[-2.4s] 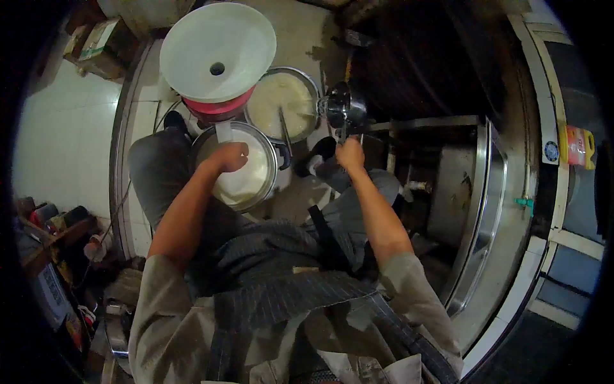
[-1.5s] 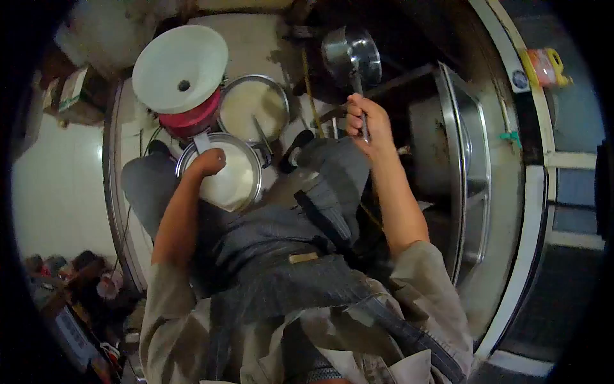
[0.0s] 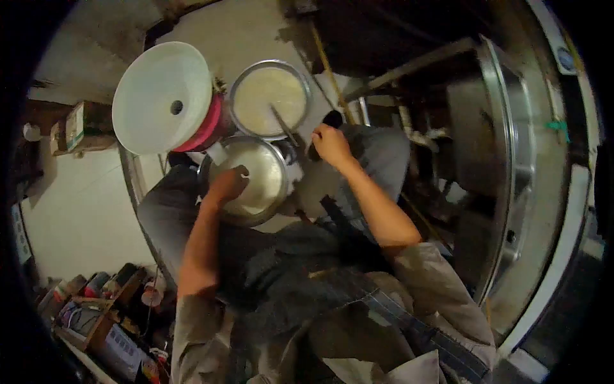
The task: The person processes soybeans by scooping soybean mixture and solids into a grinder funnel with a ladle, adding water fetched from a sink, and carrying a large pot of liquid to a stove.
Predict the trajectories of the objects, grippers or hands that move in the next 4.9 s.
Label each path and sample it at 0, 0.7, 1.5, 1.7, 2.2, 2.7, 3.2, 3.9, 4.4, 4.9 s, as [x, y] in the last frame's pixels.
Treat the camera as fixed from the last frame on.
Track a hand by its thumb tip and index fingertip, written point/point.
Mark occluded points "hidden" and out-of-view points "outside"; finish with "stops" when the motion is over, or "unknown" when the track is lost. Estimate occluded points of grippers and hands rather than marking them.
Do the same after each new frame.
long metal ladle: [282, 124] [279, 121] [288, 102] [289, 107] [285, 124] stops
aluminium basin: hidden hidden hidden hidden [527, 134] [503, 130] [496, 128] [518, 144] [547, 157] [564, 96]
left hand: [246, 182]/[245, 176] [243, 173]/[243, 168] [244, 177]/[243, 171] [245, 177]/[244, 171] [243, 176]/[242, 168] [242, 180]/[244, 177] [237, 185]/[236, 183] [236, 182]/[233, 180] [238, 178]/[235, 179] [235, 174]/[230, 169]
right hand: [314, 134]/[317, 133] [283, 132]/[287, 136] [306, 132]/[310, 127] [310, 136]/[312, 134] [344, 93]/[347, 103] [510, 153]/[512, 155] [493, 154]/[491, 153] [531, 167]/[527, 166] [553, 188]/[551, 189] [580, 153]/[578, 153]

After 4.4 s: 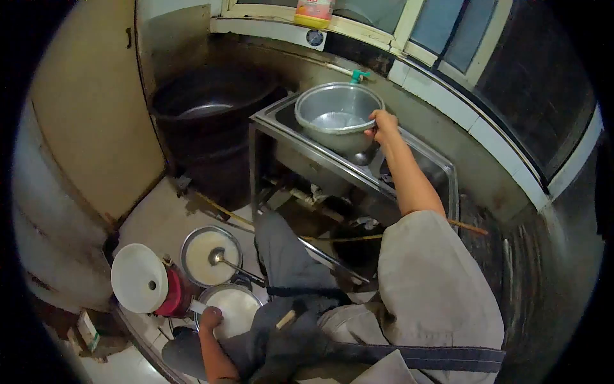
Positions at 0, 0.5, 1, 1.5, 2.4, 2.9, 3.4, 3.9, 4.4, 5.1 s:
aluminium basin: [340, 115] [284, 92] [206, 217] [230, 244] [231, 238] [226, 239] [226, 240] [211, 223] [206, 229] [200, 247]
left hand: [219, 311]/[219, 313] [219, 313]/[215, 312] [223, 313]/[221, 311] [216, 307]/[214, 305] [216, 307]/[214, 305] [217, 307]/[215, 305] [216, 307]/[214, 305] [215, 314]/[213, 312] [216, 318]/[214, 315] [265, 328]/[266, 328]
right hand: [370, 115]/[372, 118] [328, 88]/[331, 88] [233, 201]/[236, 200] [242, 232]/[244, 230] [236, 225]/[238, 221] [223, 225]/[230, 224] [221, 231]/[225, 229] [209, 236]/[210, 228] [207, 243]/[206, 235] [199, 261]/[201, 255]

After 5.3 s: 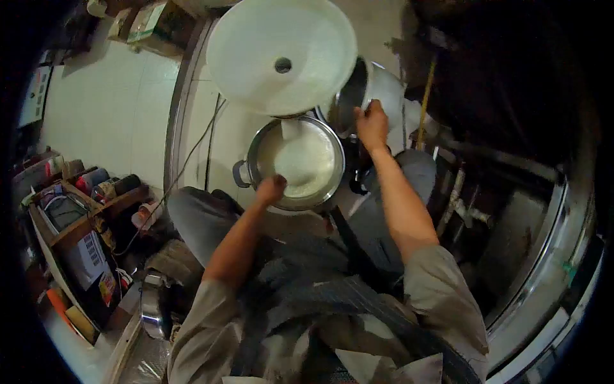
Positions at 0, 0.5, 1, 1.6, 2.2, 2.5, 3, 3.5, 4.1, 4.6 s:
aluminium basin: [369, 96] hidden hidden [374, 157] [357, 154] [356, 156] [339, 147] stops
large two-handled steel pot: [296, 163] [294, 167] [289, 162] [294, 167] [274, 167] [272, 167] [270, 170] [268, 168] [179, 241] outside
left hand: [283, 182]/[282, 183] [250, 171]/[251, 171] [237, 163]/[240, 163] [237, 163]/[239, 164] [217, 160]/[219, 160] [216, 157]/[217, 160] [215, 161]/[216, 161] [211, 163]/[213, 165] [131, 264]/[130, 255] outside
right hand: [358, 111]/[367, 111] [367, 146]/[375, 137] [384, 163]/[389, 157] [400, 178]/[400, 176] [378, 176]/[376, 175] [375, 174]/[373, 173] [329, 186]/[334, 186] [323, 178]/[324, 176] [302, 187]/[306, 176] unknown

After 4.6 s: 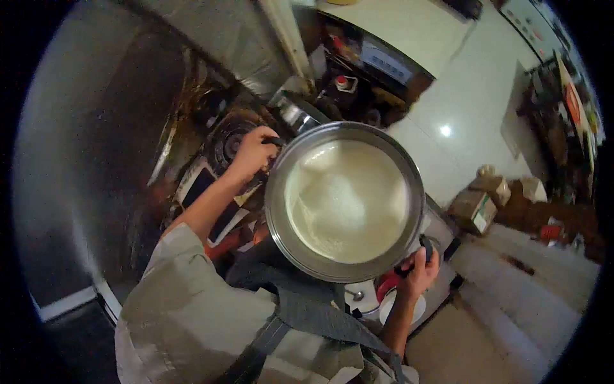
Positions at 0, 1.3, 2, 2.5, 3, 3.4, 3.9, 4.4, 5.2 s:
long metal ladle: hidden hidden hidden [378, 289] [359, 278] [348, 271] [337, 264] [356, 280] [347, 295]
aluminium basin: [348, 271] [348, 271] [348, 271] [348, 271] [347, 263] [346, 256] [345, 248] [356, 248] [356, 248]
large two-handled steel pot: [344, 202] [209, 131] [228, 119] hidden hidden hidden hidden hidden hidden
left hand: [275, 149]/[277, 139] [155, 166]/[153, 161] [200, 107]/[197, 93] [362, 245]/[363, 244] [332, 244]/[332, 241] [328, 226]/[330, 224] [339, 235]/[342, 231] [329, 237]/[332, 235] [320, 267]/[323, 261]
right hand: [424, 248]/[421, 250] [246, 80]/[251, 78] [312, 115]/[311, 126] [363, 295]/[360, 294] [337, 282]/[330, 283] [334, 270]/[329, 270] [340, 267]/[337, 268] [350, 275]/[349, 271] [340, 291]/[337, 292]

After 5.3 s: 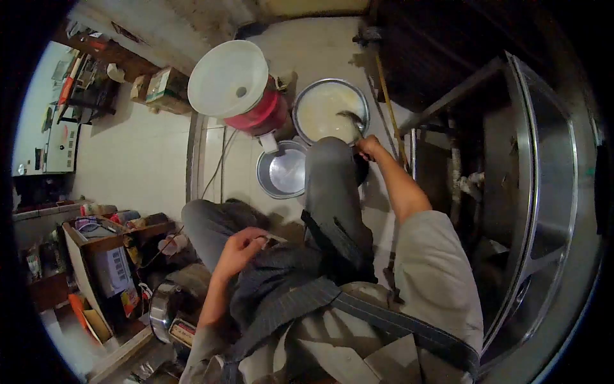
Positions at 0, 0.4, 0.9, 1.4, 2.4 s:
long metal ladle: [357, 129] [341, 135] [322, 134] [322, 117] [343, 125]
left hand: [265, 243]/[267, 239] [206, 249]/[223, 245] [211, 259]/[222, 266] [225, 248]/[234, 255] [225, 246]/[234, 254]
right hand: [357, 148]/[361, 152] [348, 153]/[350, 158] [329, 153]/[332, 157] [329, 137]/[333, 139] [344, 142]/[345, 146]

